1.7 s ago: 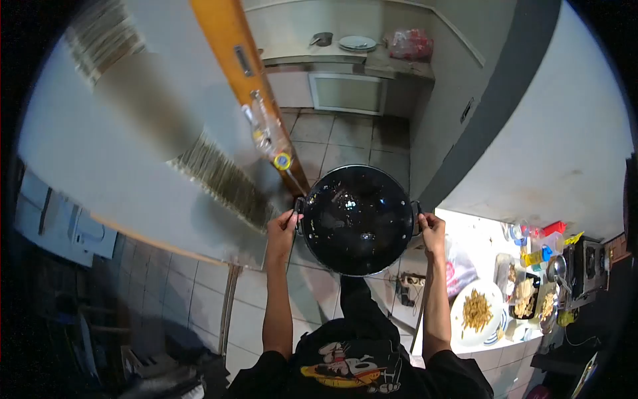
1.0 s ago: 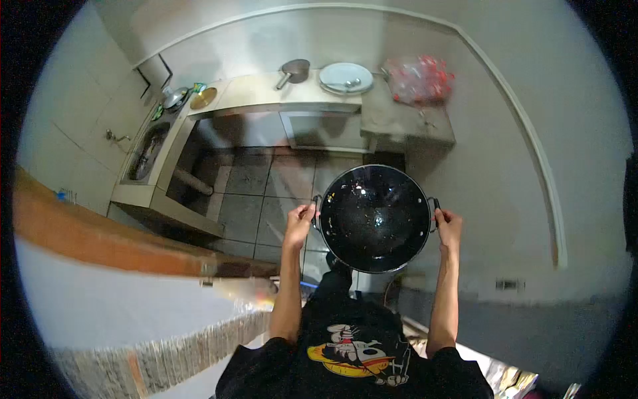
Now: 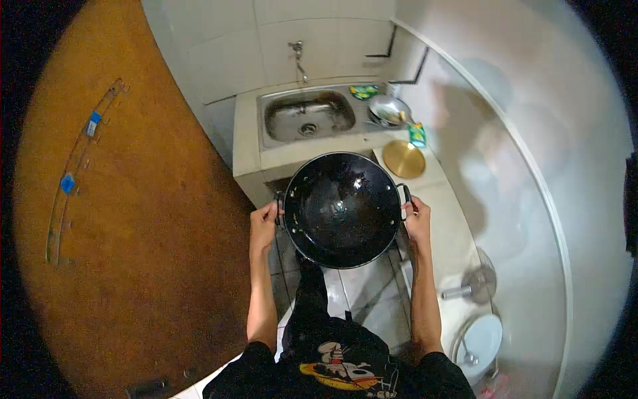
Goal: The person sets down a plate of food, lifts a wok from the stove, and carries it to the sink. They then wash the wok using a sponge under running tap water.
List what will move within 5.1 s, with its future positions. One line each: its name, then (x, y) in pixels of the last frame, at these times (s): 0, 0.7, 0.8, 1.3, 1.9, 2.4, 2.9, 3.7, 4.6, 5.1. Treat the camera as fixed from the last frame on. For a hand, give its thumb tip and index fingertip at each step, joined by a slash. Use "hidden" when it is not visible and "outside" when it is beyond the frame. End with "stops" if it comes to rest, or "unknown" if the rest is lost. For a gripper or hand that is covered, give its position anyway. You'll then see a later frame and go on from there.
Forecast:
black two-handled wok: (342, 209) (312, 105) (313, 111) (310, 109) (308, 110) (308, 110) (308, 110) (308, 110) (299, 110) (302, 115)
chrome tap lever: (293, 44) (293, 44) (293, 44) (293, 44) (297, 44) (310, 48) stops
left hand: (277, 201)/(284, 206) (278, 102)/(279, 107) (279, 109)/(279, 114) (278, 115)/(275, 116) (292, 97)/(291, 95) (308, 96)/(314, 101) (313, 91)/(316, 94) (284, 101)/(281, 98) (280, 89)/(277, 91) (274, 94)/(272, 98)
right hand: (408, 201)/(406, 195) (351, 106)/(353, 108) (353, 114)/(353, 115) (344, 107)/(348, 104) (293, 43)/(298, 47) (312, 49)/(316, 52) (320, 52)/(321, 58) (317, 93)/(318, 96) (333, 118)/(338, 121) (340, 119)/(344, 121)

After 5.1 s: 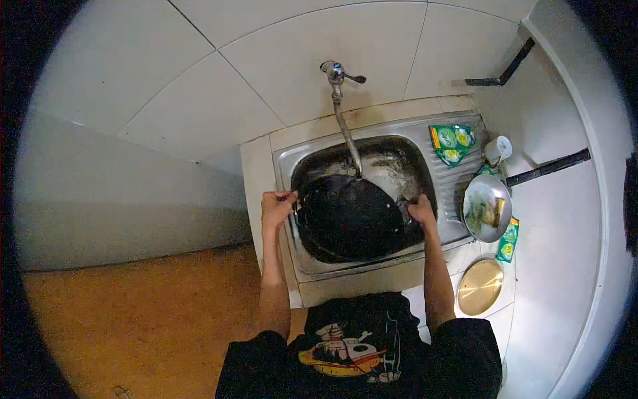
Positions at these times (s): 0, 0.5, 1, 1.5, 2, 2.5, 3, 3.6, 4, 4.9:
black two-handled wok: (350, 215) (389, 209) (400, 187) (357, 179) (318, 181) (316, 189) (330, 200) (365, 205) (388, 184) (327, 188)
left hand: (296, 190)/(293, 191) (334, 199)/(335, 204) (337, 180)/(338, 180) (298, 189)/(295, 181) (281, 190)/(274, 183) (296, 197)/(285, 188) (277, 179)/(277, 180) (301, 188)/(305, 191) (326, 177)/(331, 184) (286, 186)/(284, 184)
right hand: (407, 198)/(412, 197) (438, 187)/(446, 192) (447, 201)/(455, 202) (417, 188)/(420, 188) (371, 176)/(375, 184) (357, 183)/(358, 184) (388, 184)/(392, 187) (426, 186)/(434, 189) (443, 180)/(446, 177) (378, 183)/(380, 186)

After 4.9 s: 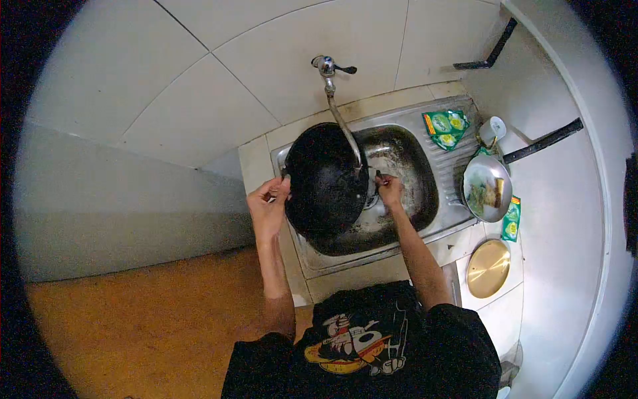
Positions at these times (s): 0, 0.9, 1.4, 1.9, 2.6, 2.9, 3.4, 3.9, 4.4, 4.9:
black two-handled wok: (327, 181) (368, 197) (382, 212) (333, 203) (344, 174) (362, 186) (367, 191) stops
left hand: (287, 178)/(285, 178) (305, 183)/(308, 193) (318, 186)/(316, 196) (285, 171)/(284, 180) (289, 190)/(290, 186) (309, 187)/(311, 187) (312, 188)/(311, 191) (365, 148)/(368, 163) (366, 153)/(367, 169) (380, 155)/(376, 169)
right hand: (377, 173)/(379, 177) (428, 168)/(432, 170) (446, 181)/(455, 184) (385, 192)/(391, 193) (406, 163)/(410, 163) (420, 170)/(425, 170) (464, 184)/(467, 177) (471, 187)/(482, 177) (490, 183)/(493, 182) (478, 192)/(484, 186)

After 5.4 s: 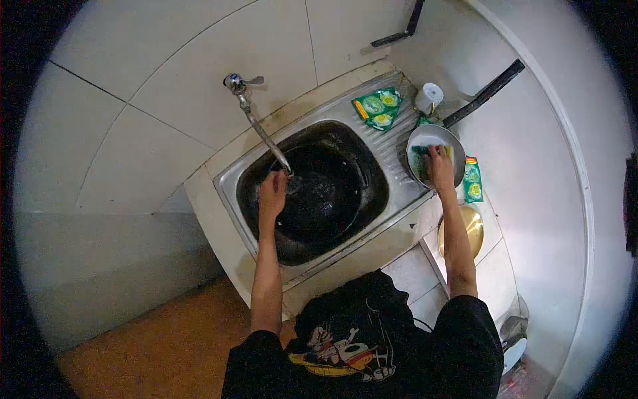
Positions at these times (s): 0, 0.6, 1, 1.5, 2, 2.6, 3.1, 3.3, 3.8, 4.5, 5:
dark green scouring sponge: (422, 152) (441, 147) (420, 160) (336, 206) (310, 199) (310, 198) (301, 176) (304, 208) (299, 198) (305, 198) (318, 176)
left hand: (283, 172)/(282, 174) (256, 206)/(251, 207) (256, 208)/(263, 209) (249, 207)/(260, 208) (251, 208)/(260, 218) (255, 209)/(260, 217) (255, 208)/(260, 217) (258, 209)/(260, 217) (256, 209)/(254, 215) (259, 214)/(256, 215) (258, 214)/(257, 219)
right hand: (428, 160)/(428, 144) (446, 143)/(450, 141) (429, 159)/(436, 149) (340, 216)/(334, 214) (310, 221)/(310, 204) (303, 218)/(309, 203) (299, 194)/(306, 177) (293, 222)/(299, 215) (306, 217)/(295, 200) (314, 219)/(296, 201) (320, 195)/(314, 179)

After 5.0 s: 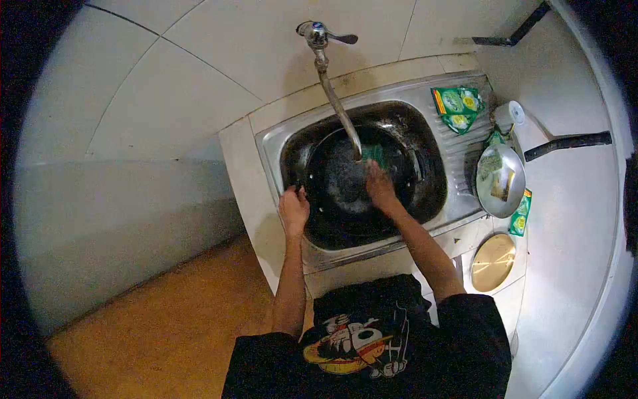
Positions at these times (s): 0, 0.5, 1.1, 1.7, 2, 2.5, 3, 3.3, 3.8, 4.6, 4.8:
dark green scouring sponge: (373, 157) (369, 133) (366, 139) (341, 142) (385, 174) (368, 130) (327, 184) (323, 183) (313, 168) (326, 168) (325, 178)
right hand: (371, 177)/(369, 159) (365, 157)/(361, 138) (359, 161)/(358, 141) (343, 171)/(343, 148) (380, 195)/(381, 178) (357, 157)/(359, 136) (337, 209)/(320, 189) (332, 209)/(317, 182) (318, 197)/(306, 166) (324, 194)/(314, 164) (327, 208)/(311, 179)

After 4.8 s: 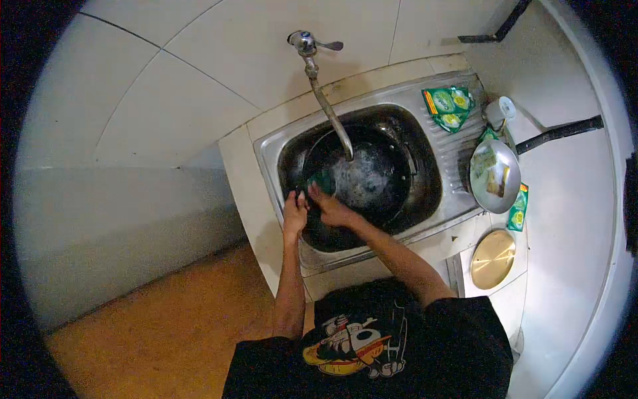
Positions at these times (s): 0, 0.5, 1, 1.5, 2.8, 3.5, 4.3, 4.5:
dark green scouring sponge: (321, 183) (314, 191) (335, 197) (336, 218) (329, 226) (324, 223) (352, 221) (364, 226)
left hand: (301, 191)/(301, 195) (301, 192)/(299, 198) (304, 191)/(303, 196) (301, 197)/(301, 203) (302, 204)/(306, 207) (302, 206)/(307, 210) (305, 211)/(309, 215) (305, 212)/(309, 215)
right hand: (324, 211)/(308, 184) (321, 222)/(305, 195) (339, 225)/(324, 204) (347, 239)/(330, 222) (325, 233)/(328, 222) (320, 236)/(317, 218) (344, 235)/(354, 223) (356, 240)/(367, 232)

